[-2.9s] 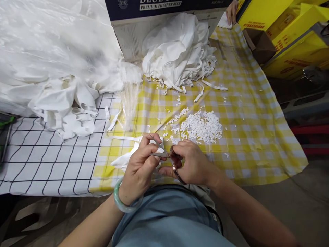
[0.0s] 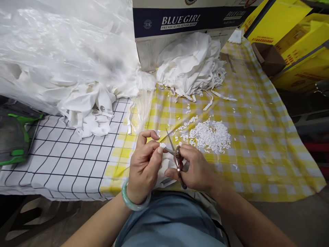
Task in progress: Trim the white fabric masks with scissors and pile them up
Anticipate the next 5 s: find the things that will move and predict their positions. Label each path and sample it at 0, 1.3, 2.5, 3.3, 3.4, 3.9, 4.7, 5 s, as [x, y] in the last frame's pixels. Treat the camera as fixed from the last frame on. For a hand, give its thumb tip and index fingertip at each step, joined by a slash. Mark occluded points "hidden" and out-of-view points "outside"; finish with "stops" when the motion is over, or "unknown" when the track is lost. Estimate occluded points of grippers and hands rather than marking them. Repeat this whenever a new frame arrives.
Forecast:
metal scissors with brown handles: [176, 156] [181, 160] [241, 20] [167, 122] [164, 126] [148, 140] [115, 143] [137, 179]
white fabric mask: [166, 165] [173, 168] [199, 51] hidden hidden hidden hidden hidden
white fabric mask: hidden hidden hidden hidden [124, 100] [130, 128] [108, 128] [94, 162]
left hand: [161, 147]/[167, 158] [173, 151]/[177, 164] [194, 41]/[193, 30] [131, 92]/[130, 92] [131, 98]/[134, 103] [137, 216]/[146, 226] [94, 190]/[120, 177] [98, 214]/[109, 214]
right hand: [162, 172]/[180, 168] [174, 168]/[191, 170] [219, 37]/[225, 41] [157, 130]/[166, 120] [153, 132]/[160, 127] [144, 149]/[144, 142] [124, 151]/[115, 148] [121, 197]/[122, 187]

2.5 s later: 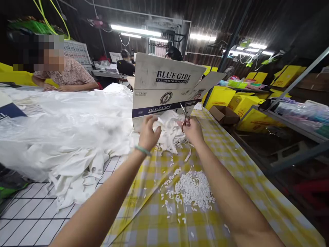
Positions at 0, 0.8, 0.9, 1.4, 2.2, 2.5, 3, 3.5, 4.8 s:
metal scissors with brown handles: [186, 117] [151, 179] [148, 185] [133, 202] [101, 212] outside [159, 220] [168, 230] [182, 229]
white fabric mask: hidden hidden [116, 161] [118, 192] [100, 196] [80, 237] [116, 217] [124, 214] [141, 206]
left hand: [164, 126]/[163, 121] [124, 154]/[123, 153] [123, 159]/[124, 163] outside outside outside [146, 240]/outside [154, 220]/[158, 237] [172, 214]/[175, 230]
right hand: [177, 123]/[182, 124] [142, 189]/[151, 177] [138, 193]/[145, 185] [128, 215]/[128, 205] [108, 220]/[100, 218] outside [139, 245]/[146, 238] outside/[173, 243] [175, 235]/[190, 246]

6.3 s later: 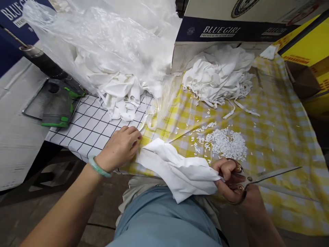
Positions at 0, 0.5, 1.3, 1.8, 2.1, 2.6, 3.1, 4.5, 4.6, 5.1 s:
metal scissors with brown handles: [250, 180] [186, 157] [182, 136] [189, 154] [187, 158] [188, 160] [190, 160] [281, 50] [226, 98] [213, 124]
white fabric mask: [177, 170] [164, 164] [167, 161] [176, 165] [181, 163] [185, 163] [187, 164] [239, 61] [239, 58] hidden
left hand: [139, 141]/[142, 142] [137, 157]/[137, 162] [165, 157]/[172, 160] [170, 141]/[174, 153] [177, 147]/[179, 158] [181, 151]/[185, 162] [184, 153]/[188, 163] [230, 59]/[230, 51] [229, 88]/[226, 76] [169, 92]/[170, 95]
right hand: [215, 175]/[228, 182] [168, 158]/[178, 154] [165, 146]/[171, 139] [172, 166]/[184, 161] [173, 174]/[193, 170] [176, 173]/[195, 172] [179, 172]/[197, 174] [260, 52]/[251, 62] [223, 93]/[221, 97] [199, 126]/[203, 124]

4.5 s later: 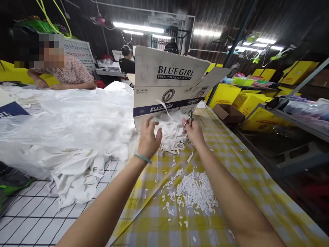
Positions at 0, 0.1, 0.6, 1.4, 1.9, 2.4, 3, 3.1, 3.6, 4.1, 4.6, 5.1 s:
metal scissors with brown handles: [190, 118] [175, 151] [172, 177] [156, 233] outside [152, 228] [157, 237] [167, 233] [169, 233] [171, 231] [179, 227] [187, 213]
white fabric mask: hidden hidden hidden [128, 214] [125, 230] [112, 235] [122, 217] [125, 217] [132, 210] [134, 209] [139, 207] [143, 228]
left hand: [164, 128]/[163, 124] [171, 145]/[167, 137] [126, 161]/[129, 160] [107, 196]/[121, 180] [106, 241]/outside outside [142, 225]/[149, 246] [147, 219]/[153, 238] [156, 219]/[162, 233] [158, 221]/[164, 236] [168, 210]/[173, 225] [112, 194]/[120, 188]
right hand: [181, 120]/[181, 124] [171, 148]/[171, 150] [160, 184]/[166, 179] outside/[149, 231] outside/[150, 228] [134, 234]/[140, 231] outside outside/[159, 234] outside outside [170, 229]/[189, 242] [174, 219]/[182, 211]

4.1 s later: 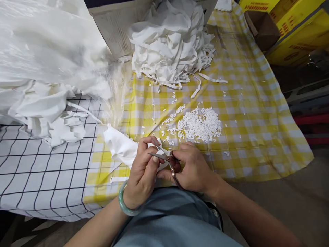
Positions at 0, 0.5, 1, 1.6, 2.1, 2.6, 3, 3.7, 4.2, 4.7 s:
metal scissors with brown handles: [171, 160] [179, 155] [189, 146] [119, 148] [137, 153] [132, 158] [139, 161] [125, 160] [157, 159] [162, 158]
white fabric mask: [123, 146] [131, 144] [143, 157] [130, 176] [123, 178] [126, 176] [114, 179] [111, 186] [138, 179] [147, 173]
left hand: [156, 155]/[163, 166] [167, 145]/[173, 156] [96, 133]/[105, 127] [76, 185]/[80, 181] [105, 196]/[125, 188] [107, 182]/[125, 171] [94, 192]/[118, 189] [80, 190]/[98, 193] [129, 159]/[137, 174] [144, 152]/[150, 166]
right hand: [154, 175]/[177, 170] [170, 157]/[188, 164] [174, 151]/[183, 144] [108, 162]/[108, 159] [123, 162]/[119, 158] [121, 165]/[119, 161] [119, 165]/[122, 160] [95, 179]/[109, 175] [140, 176]/[160, 163] [147, 175]/[169, 165]

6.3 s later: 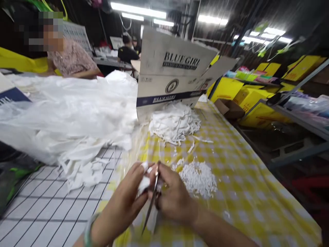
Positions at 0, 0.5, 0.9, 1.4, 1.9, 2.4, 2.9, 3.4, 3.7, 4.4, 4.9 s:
metal scissors with brown handles: [154, 194] [182, 127] [135, 164] [152, 196] [177, 226] [148, 202] [169, 215] [175, 211] [174, 208] [176, 207] [196, 192]
white fabric mask: [148, 185] [168, 119] hidden hidden hidden hidden hidden hidden hidden hidden hidden
white fabric mask: hidden hidden [107, 142] [116, 182] [137, 202] [116, 199] [130, 195] [137, 191] [136, 191] [139, 191] [147, 196]
right hand: [152, 193]/[151, 185] [177, 131]/[182, 128] [130, 173]/[138, 163] [138, 206]/[148, 197] [162, 235]/[171, 227] [133, 210]/[144, 201] [156, 225]/[163, 216] [164, 228]/[180, 222] [162, 227]/[181, 223] [166, 217]/[183, 221] [180, 194]/[191, 193]

